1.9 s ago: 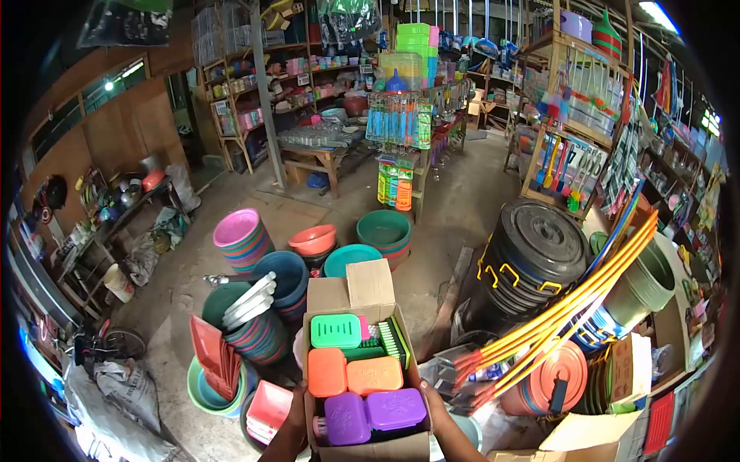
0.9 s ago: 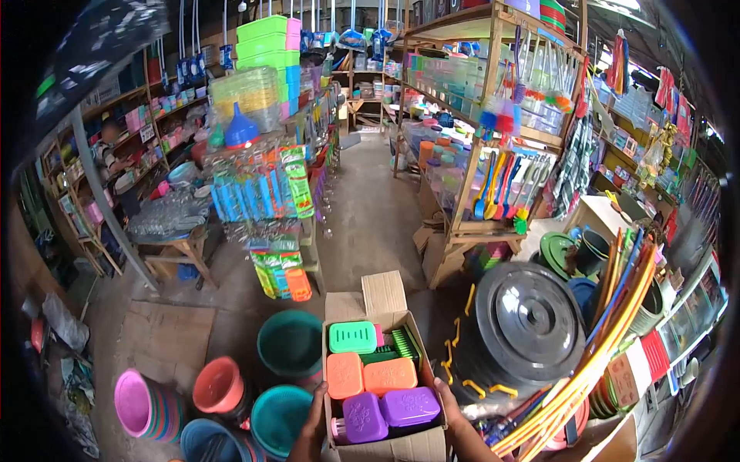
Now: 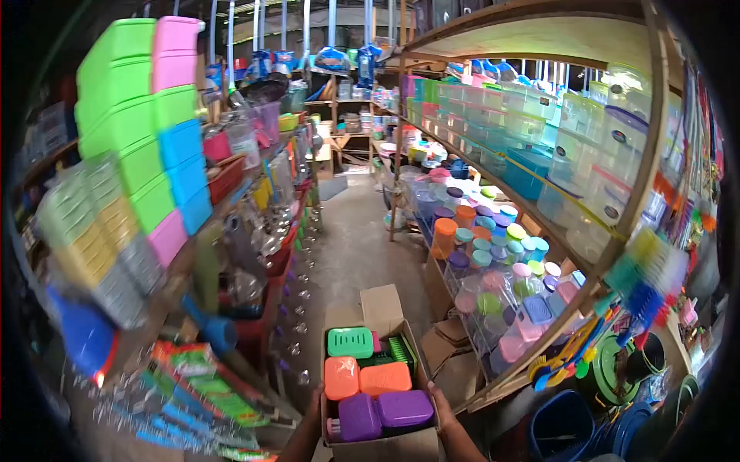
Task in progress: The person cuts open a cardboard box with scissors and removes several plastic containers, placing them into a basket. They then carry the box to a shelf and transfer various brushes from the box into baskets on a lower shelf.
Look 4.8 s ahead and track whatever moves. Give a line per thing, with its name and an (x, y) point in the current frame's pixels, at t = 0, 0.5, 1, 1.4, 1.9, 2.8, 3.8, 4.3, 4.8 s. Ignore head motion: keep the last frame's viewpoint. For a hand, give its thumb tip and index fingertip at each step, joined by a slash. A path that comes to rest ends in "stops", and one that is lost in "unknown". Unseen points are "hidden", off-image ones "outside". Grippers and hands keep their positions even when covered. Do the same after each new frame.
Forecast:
open cardboard box: (376, 381) (380, 269) (362, 202) (377, 182) (419, 180) (419, 188) (417, 170) stops
purple soap case: (358, 417) (358, 417) (358, 417) (358, 417) (358, 417) (358, 417) (413, 164) (354, 151) (316, 124)
purple soap case: (405, 408) (405, 408) (405, 408) (405, 408) (405, 408) (405, 408) (423, 160) (370, 140) (315, 106)
left hand: (321, 384)/(343, 381) (342, 257)/(356, 264) (337, 191)/(345, 198) (358, 170)/(365, 178) (413, 164)/(418, 178) (426, 174)/(431, 182) (410, 155)/(415, 158) (353, 143)/(353, 145) (320, 119)/(314, 118)
right hand: (431, 384)/(413, 389) (414, 275)/(402, 287) (388, 201)/(378, 208) (396, 184)/(389, 191) (428, 182)/(426, 188) (433, 184)/(441, 196) (414, 159)/(427, 157) (368, 139)/(371, 136) (319, 110)/(314, 101)

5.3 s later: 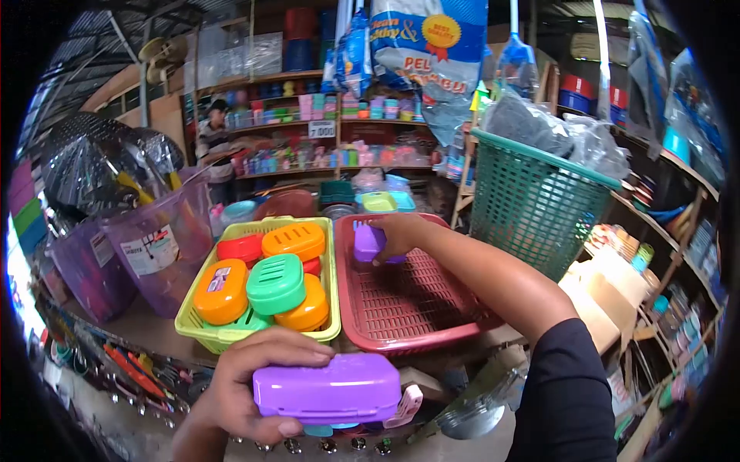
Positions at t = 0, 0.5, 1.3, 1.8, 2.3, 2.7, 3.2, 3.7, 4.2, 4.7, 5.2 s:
purple soap case: (327, 390) (376, 232) stops
purple soap case: (372, 243) (375, 262) stops
orange soap case: hidden hidden hidden hidden hidden hidden hidden hidden hidden (191, 458) (236, 369)
orange soap case: hidden hidden hidden hidden hidden hidden hidden hidden hidden (222, 451) (358, 331)
left hand: (308, 434)/(319, 359) (386, 257)/(376, 211) (393, 355)/(402, 336) (364, 369)/(373, 322) unknown
right hand: (378, 268)/(374, 228) (380, 179)/(362, 203) (382, 258)/(379, 215) (319, 234)/(316, 217) unknown

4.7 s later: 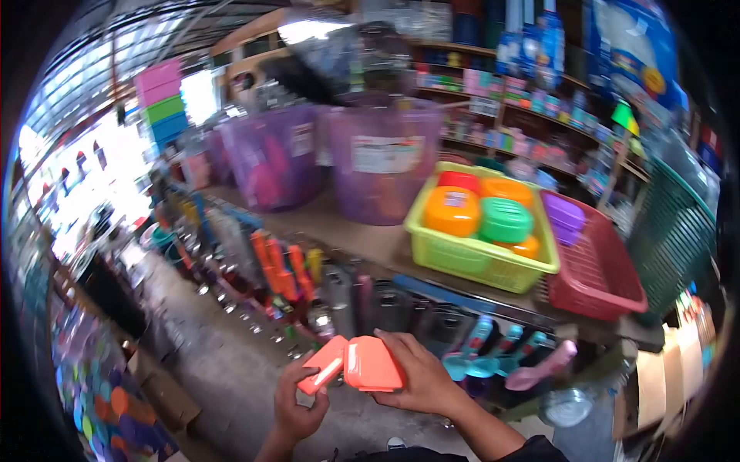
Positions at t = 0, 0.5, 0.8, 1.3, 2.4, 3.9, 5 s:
orange soap case: (323, 365) (525, 267) (577, 208) (589, 200) (590, 211) (571, 232) (571, 232)
orange soap case: (373, 364) (600, 257) (606, 212) (571, 242) (568, 252) stops
left hand: (322, 392)/(312, 372) (497, 307)/(512, 263) (554, 226)/(573, 199) (575, 210)/(591, 191) (580, 221)/(590, 193) (454, 376)/(468, 357) outside
right hand: (375, 395)/(381, 333) (589, 305)/(613, 232) (603, 235)/(614, 196) (581, 268)/(579, 232) (597, 228)/(590, 198) (447, 376)/(465, 334) outside

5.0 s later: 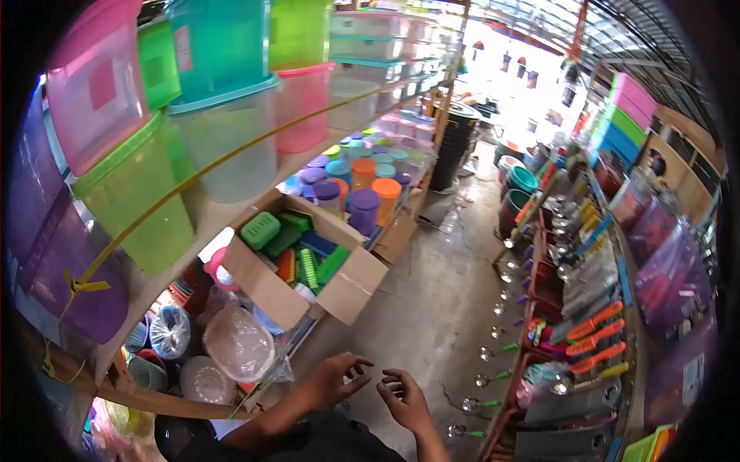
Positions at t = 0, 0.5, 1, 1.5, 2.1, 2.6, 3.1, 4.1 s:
green soap case: (259, 230) (299, 243) (344, 256) (390, 270) outside hidden hidden hidden
left hand: (370, 383)/(371, 367) (273, 247)/(261, 222) (264, 244)/(258, 214) (380, 288)/(375, 267) (515, 459)/(531, 435) unknown
right hand: (379, 388)/(384, 375) (302, 282)/(308, 264) (298, 281)/(303, 270) (393, 295)/(416, 278) outside unknown

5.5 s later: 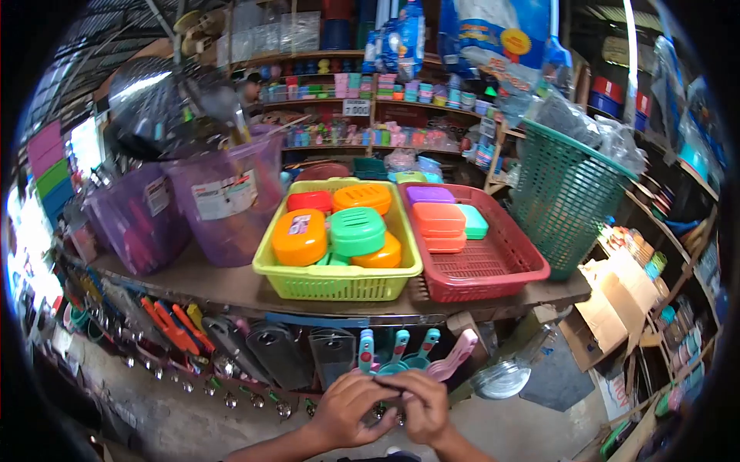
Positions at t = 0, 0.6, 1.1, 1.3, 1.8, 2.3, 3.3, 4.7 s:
left hand: (396, 413)/(393, 394) outside outside unknown
right hand: (401, 395)/(384, 377) (336, 461)/outside outside outside unknown

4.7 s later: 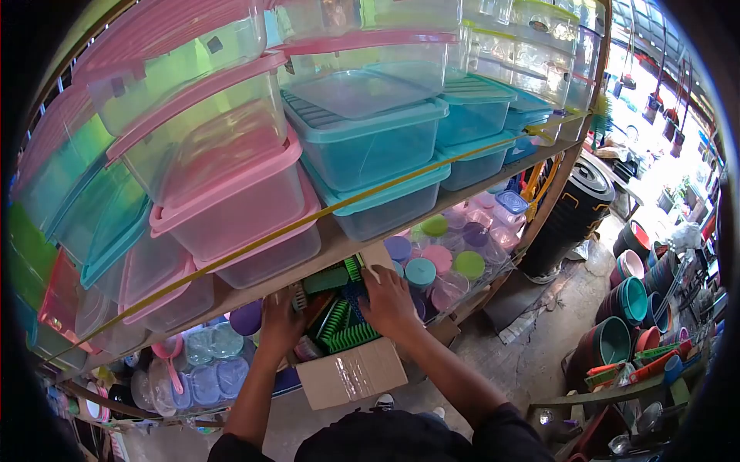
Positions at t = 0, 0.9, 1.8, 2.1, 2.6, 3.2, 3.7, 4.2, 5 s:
green scrub brush: (326, 280) (335, 274) (382, 305) (382, 306) (392, 296) (484, 363) (579, 402) (607, 425) (612, 410)
dark green scrub brush: hidden hidden hidden hidden (338, 292) (452, 367) (531, 388) (576, 393) (587, 399)
left hand: (298, 314)/(289, 284) (321, 301)/(316, 288) (337, 280)/(336, 260) (336, 271)/(341, 252) (343, 308)/(334, 289) (457, 382)/(442, 338) (534, 397)/(531, 376) (580, 398)/(574, 386) (585, 401)/(587, 393)
right hand: (366, 297)/(370, 267) (342, 284)/(343, 254) (380, 321)/(399, 299) (378, 323)/(399, 299) (386, 316)/(408, 296) (460, 374)/(480, 356) (571, 404)/(570, 408) (599, 427)/(607, 431) (600, 408)/(600, 414)

